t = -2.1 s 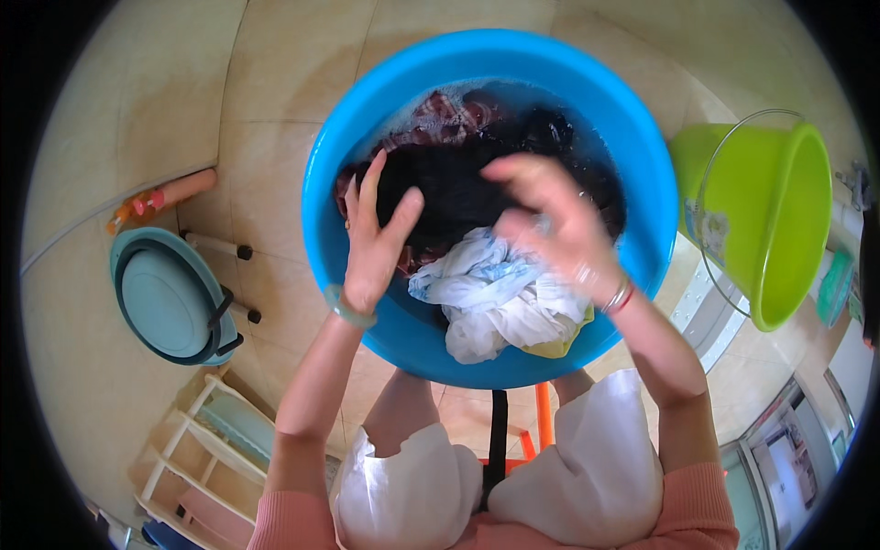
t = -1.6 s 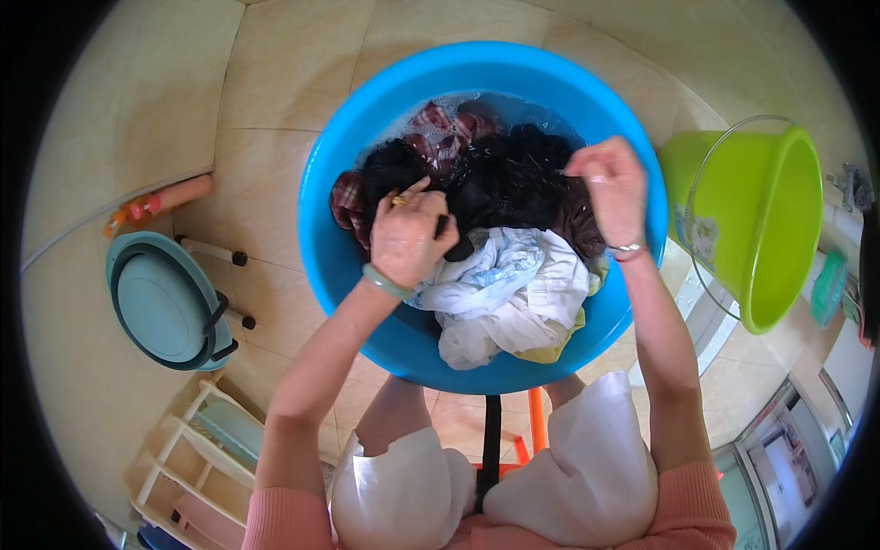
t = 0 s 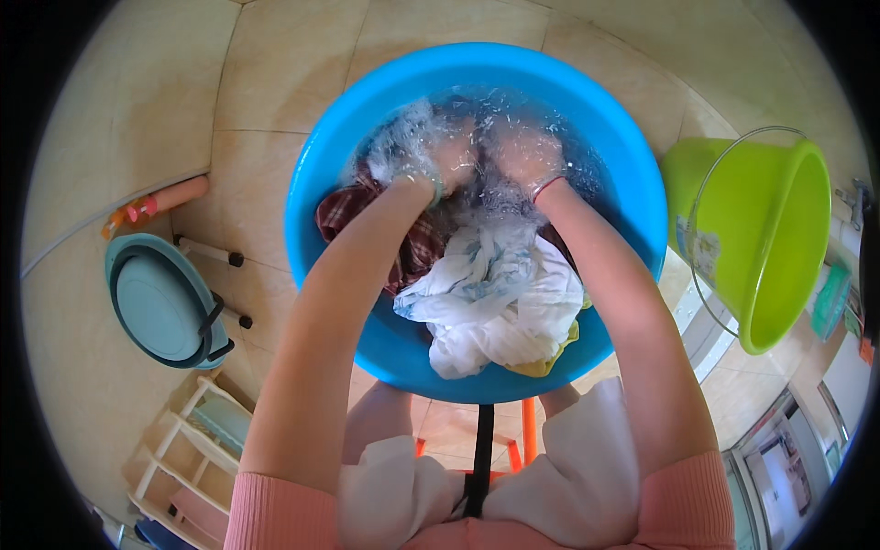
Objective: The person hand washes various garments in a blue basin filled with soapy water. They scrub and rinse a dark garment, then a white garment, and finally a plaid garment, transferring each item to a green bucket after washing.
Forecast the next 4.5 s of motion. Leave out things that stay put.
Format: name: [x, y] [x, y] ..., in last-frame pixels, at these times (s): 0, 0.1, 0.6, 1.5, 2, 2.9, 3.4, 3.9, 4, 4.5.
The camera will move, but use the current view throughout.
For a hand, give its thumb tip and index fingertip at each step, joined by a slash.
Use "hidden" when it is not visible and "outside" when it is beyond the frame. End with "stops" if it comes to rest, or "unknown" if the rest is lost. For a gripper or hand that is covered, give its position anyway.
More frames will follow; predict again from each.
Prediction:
black garment: [484, 165] [486, 165] [478, 153] [506, 214] [488, 196] [531, 229] [541, 242] [539, 200] [552, 193] [543, 172]
left hand: [475, 161]/[472, 134] [472, 151]/[469, 127] [438, 128]/[439, 110] [480, 225]/[510, 212] [447, 197]/[431, 201] [489, 211]/[535, 207] [494, 214]/[517, 215] [535, 223]/[537, 228] [507, 211]/[521, 210] [506, 202]/[520, 205]
right hand: [492, 148]/[500, 136] [489, 147]/[497, 128] [514, 149]/[516, 114] [456, 287]/[466, 277] [517, 183]/[527, 143] [489, 317]/[486, 289] [516, 187]/[525, 194] [508, 227]/[519, 238] [498, 205]/[509, 212] [487, 190]/[499, 196]

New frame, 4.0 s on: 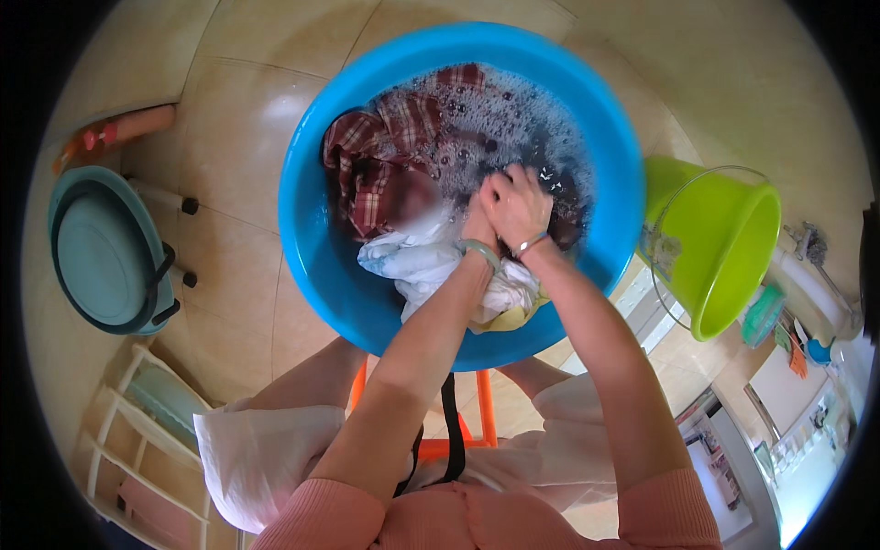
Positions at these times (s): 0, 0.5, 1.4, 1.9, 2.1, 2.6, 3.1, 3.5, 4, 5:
black garment: [539, 179] [531, 158] [516, 217] [534, 180] [515, 216] [514, 194] [505, 217] [523, 164] [525, 172] [528, 172]
left hand: [490, 188]/[501, 189] [487, 179]/[496, 185] [466, 183]/[476, 188] [497, 199]/[502, 204] [469, 184]/[477, 189] [485, 200]/[498, 186] [460, 190]/[475, 188] [460, 182]/[475, 193] [473, 192]/[493, 187] [470, 184]/[492, 180]
right hand: [491, 181]/[500, 189] [484, 165]/[493, 173] [483, 153]/[488, 155] [480, 196]/[488, 201] [481, 159]/[487, 161] [486, 237]/[502, 249] [479, 157]/[482, 164] [481, 170]/[488, 178] [479, 180]/[486, 189] [478, 192]/[487, 203]

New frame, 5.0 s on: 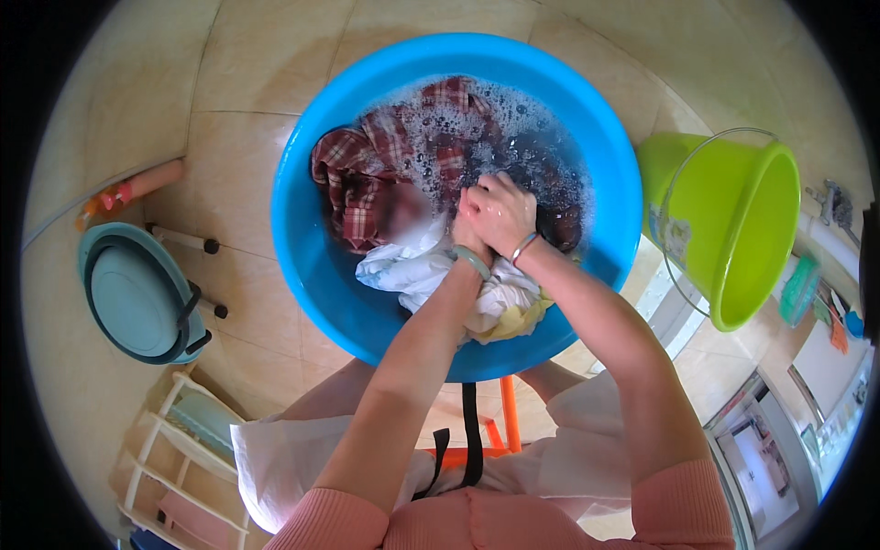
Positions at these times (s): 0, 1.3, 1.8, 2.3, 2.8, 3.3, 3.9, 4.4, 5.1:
black garment: [520, 168] [507, 212] [495, 185] [480, 168] [476, 144] [433, 209] [480, 200] [466, 209] [471, 247]
left hand: [465, 190]/[489, 182] [458, 193]/[473, 192] [434, 185]/[413, 165] [466, 181]/[473, 147] [440, 167]/[440, 142] [396, 175]/[445, 171] [411, 164]/[436, 166] [366, 246]/[354, 220] [417, 367]/[432, 373]
right hand: [468, 198]/[480, 207] [484, 155]/[487, 157] [591, 186]/[592, 170] [493, 173]/[494, 146] [491, 175]/[495, 162] [371, 303]/[366, 286] [533, 164]/[540, 166] [561, 240]/[562, 231] [562, 247]/[562, 222]

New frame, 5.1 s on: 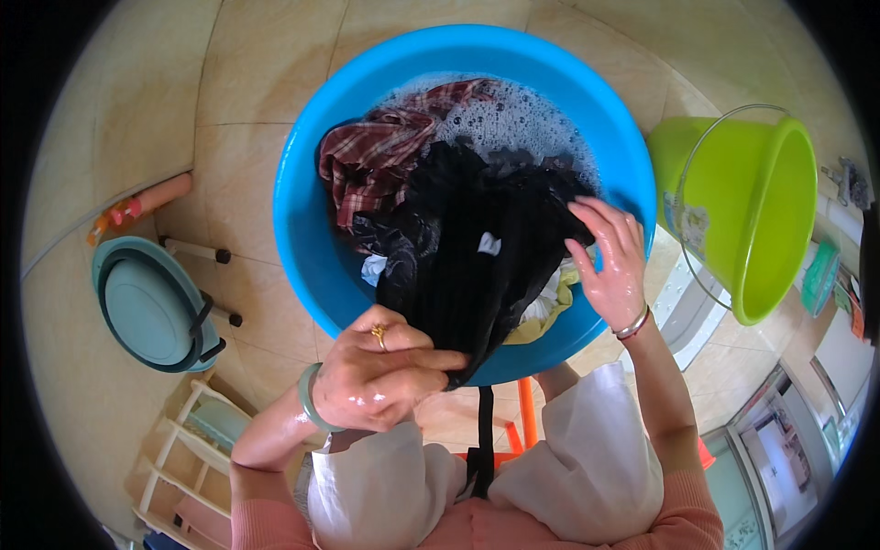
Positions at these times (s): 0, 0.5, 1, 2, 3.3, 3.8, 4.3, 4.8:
black garment: [474, 247] [474, 229] [475, 222] [489, 222] [501, 201] [483, 211] [485, 207] [512, 195]
left hand: [419, 373]/[433, 380] [380, 283]/[375, 256] [371, 250]/[366, 229] [432, 345]/[439, 339] [426, 218]/[409, 193] [476, 159]/[472, 152] [449, 144]/[449, 143] [458, 161]/[453, 143]
right hand: [573, 244]/[572, 218] [620, 223]/[626, 213] [599, 229]/[614, 209] [542, 290]/[519, 272] [618, 257]/[624, 246] [507, 171]/[521, 159] [511, 153]/[521, 149] [611, 187]/[622, 174]

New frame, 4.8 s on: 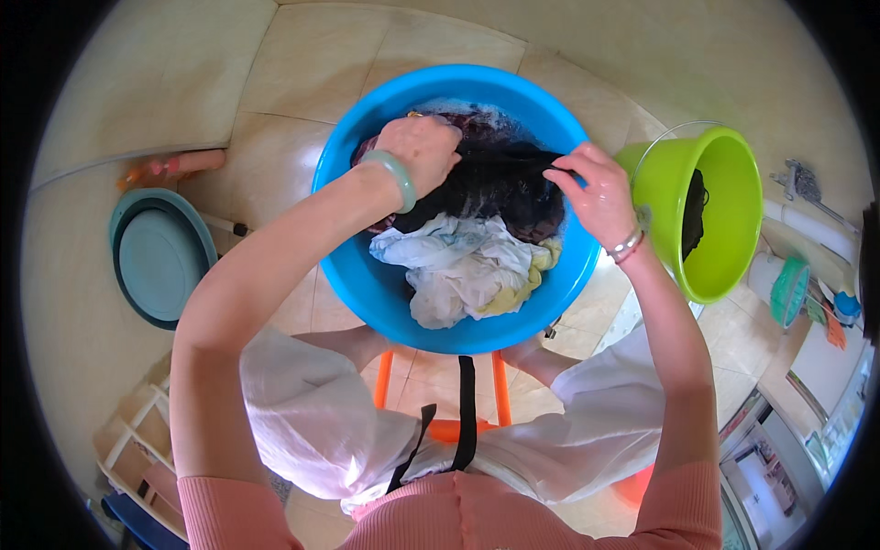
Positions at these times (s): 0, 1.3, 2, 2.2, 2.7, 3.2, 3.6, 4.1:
black garment: [488, 179] [481, 164] [487, 149] [473, 158] [481, 205] [511, 215] [489, 226] [499, 227]
left hand: [454, 155]/[451, 144] [452, 188]/[461, 174] [469, 171]/[460, 167] [527, 202]/[519, 195] [444, 182]/[500, 175] [480, 222]/[498, 216] [458, 225]/[496, 220] [509, 233]/[460, 199]
right hand: [555, 174]/[563, 166] [474, 204]/[477, 190] [501, 177]/[504, 166] [523, 200]/[533, 170] [547, 284]/[564, 249] [618, 167]/[633, 125] [519, 170]/[515, 159] [510, 246]/[481, 239]

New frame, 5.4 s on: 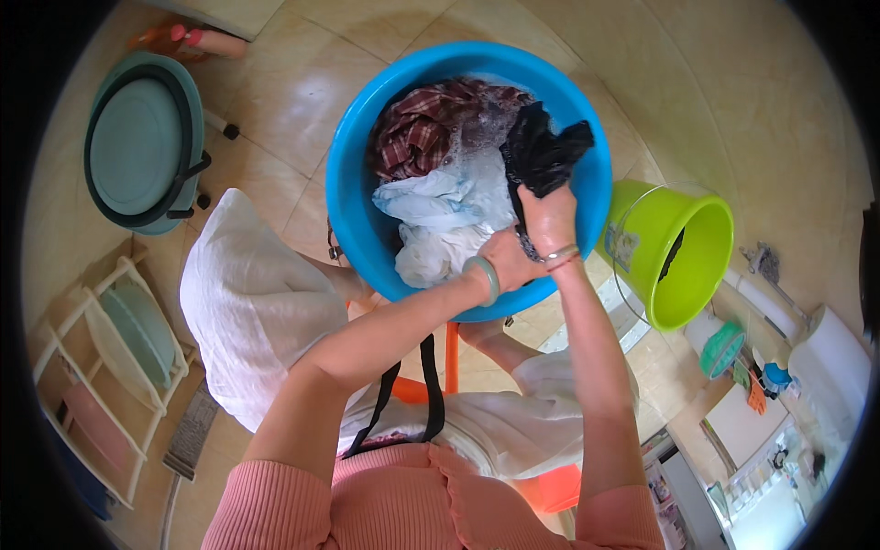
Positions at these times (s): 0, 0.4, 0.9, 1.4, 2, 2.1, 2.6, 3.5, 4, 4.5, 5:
black garment: [540, 165] [523, 204] [530, 240] [551, 283] [548, 248] [545, 246] [514, 232] [528, 195] [587, 216] [719, 286] [692, 241]
left hand: [553, 265]/[531, 234] [518, 190]/[534, 202] [539, 185]/[574, 224] [567, 228]/[593, 271] [566, 276]/[543, 258] [560, 273]/[534, 255] [544, 245]/[534, 238] [520, 182]/[484, 163] [504, 155]/[512, 160] [704, 259]/[695, 248] [519, 271]/[526, 248]
right hand: [519, 183]/[542, 167] [510, 204]/[539, 170] [588, 210]/[571, 181] [608, 199]/[608, 154] [549, 174]/[540, 194] [542, 172]/[534, 198] [560, 172]/[537, 169] [538, 241]/[567, 200] [629, 254]/[636, 228] [721, 332]/[720, 307] [684, 276]/[679, 262]

